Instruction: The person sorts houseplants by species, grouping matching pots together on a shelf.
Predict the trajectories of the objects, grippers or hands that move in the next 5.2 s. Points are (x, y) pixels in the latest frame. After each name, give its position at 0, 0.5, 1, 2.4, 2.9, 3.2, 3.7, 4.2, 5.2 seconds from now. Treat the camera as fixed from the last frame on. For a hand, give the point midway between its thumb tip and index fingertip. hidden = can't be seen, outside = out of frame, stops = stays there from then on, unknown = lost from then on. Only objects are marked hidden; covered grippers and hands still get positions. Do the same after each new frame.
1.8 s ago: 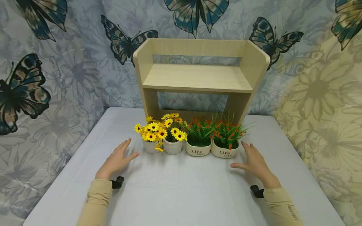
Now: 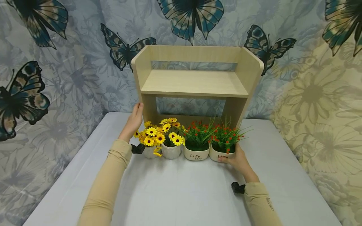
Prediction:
red-flowered plant in white oval pot: (223, 146) (224, 147) (224, 146) (233, 115) (221, 90) (211, 77) (197, 69) (181, 67) (165, 69)
right hand: (231, 148) (233, 148) (233, 148) (242, 119) (228, 93) (218, 79) (206, 69) (190, 66) (175, 68)

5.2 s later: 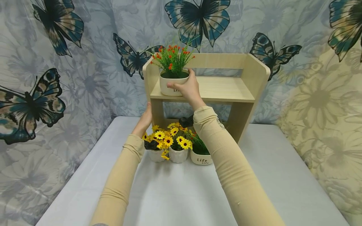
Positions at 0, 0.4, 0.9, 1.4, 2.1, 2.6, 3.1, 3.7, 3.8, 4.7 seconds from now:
right hand: (183, 74) (184, 74) (183, 74) (185, 74) (202, 75) (216, 102) (221, 125) (226, 147) (226, 149) (222, 151)

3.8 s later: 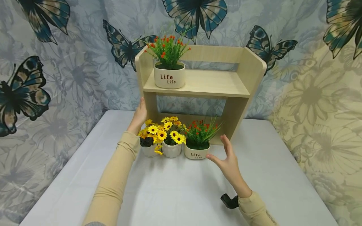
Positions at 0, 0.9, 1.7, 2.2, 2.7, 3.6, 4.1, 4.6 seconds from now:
red-flowered plant in white oval pot: (197, 144) (197, 144) (197, 144) (197, 144) (197, 143) (199, 143) (205, 141) (214, 136)
right hand: (221, 145) (216, 147) (210, 144) (206, 145) (205, 146) (205, 145) (211, 144) (219, 141)

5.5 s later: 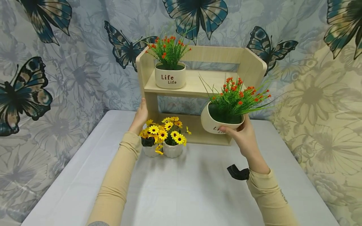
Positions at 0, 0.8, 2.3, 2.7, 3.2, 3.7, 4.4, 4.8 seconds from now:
red-flowered plant in white oval pot: (226, 112) (230, 91) (222, 71) stops
right hand: (232, 116) (236, 95) (229, 73) (230, 71) (230, 71) (229, 71) (229, 71) (233, 70)

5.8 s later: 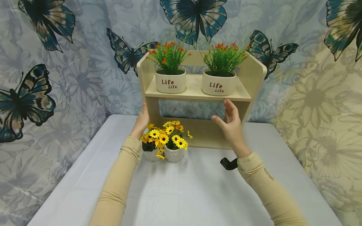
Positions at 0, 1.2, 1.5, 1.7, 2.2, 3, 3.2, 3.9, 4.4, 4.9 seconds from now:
right hand: (226, 107) (200, 147) (194, 152) (190, 155) (184, 152) (175, 148) (174, 149) (174, 148) (175, 148) (177, 146)

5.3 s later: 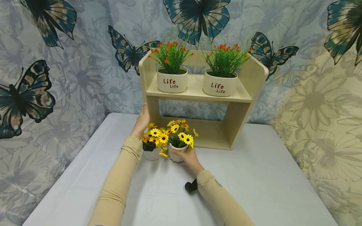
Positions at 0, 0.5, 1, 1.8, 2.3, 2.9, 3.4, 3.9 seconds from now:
yellow daisies in round white pot: (179, 143) (183, 138) (191, 132) (192, 127) (184, 126) (180, 126) (176, 127) (176, 126)
right hand: (183, 146) (190, 142) (200, 135) (197, 128) (189, 128) (184, 128) (178, 128) (176, 128)

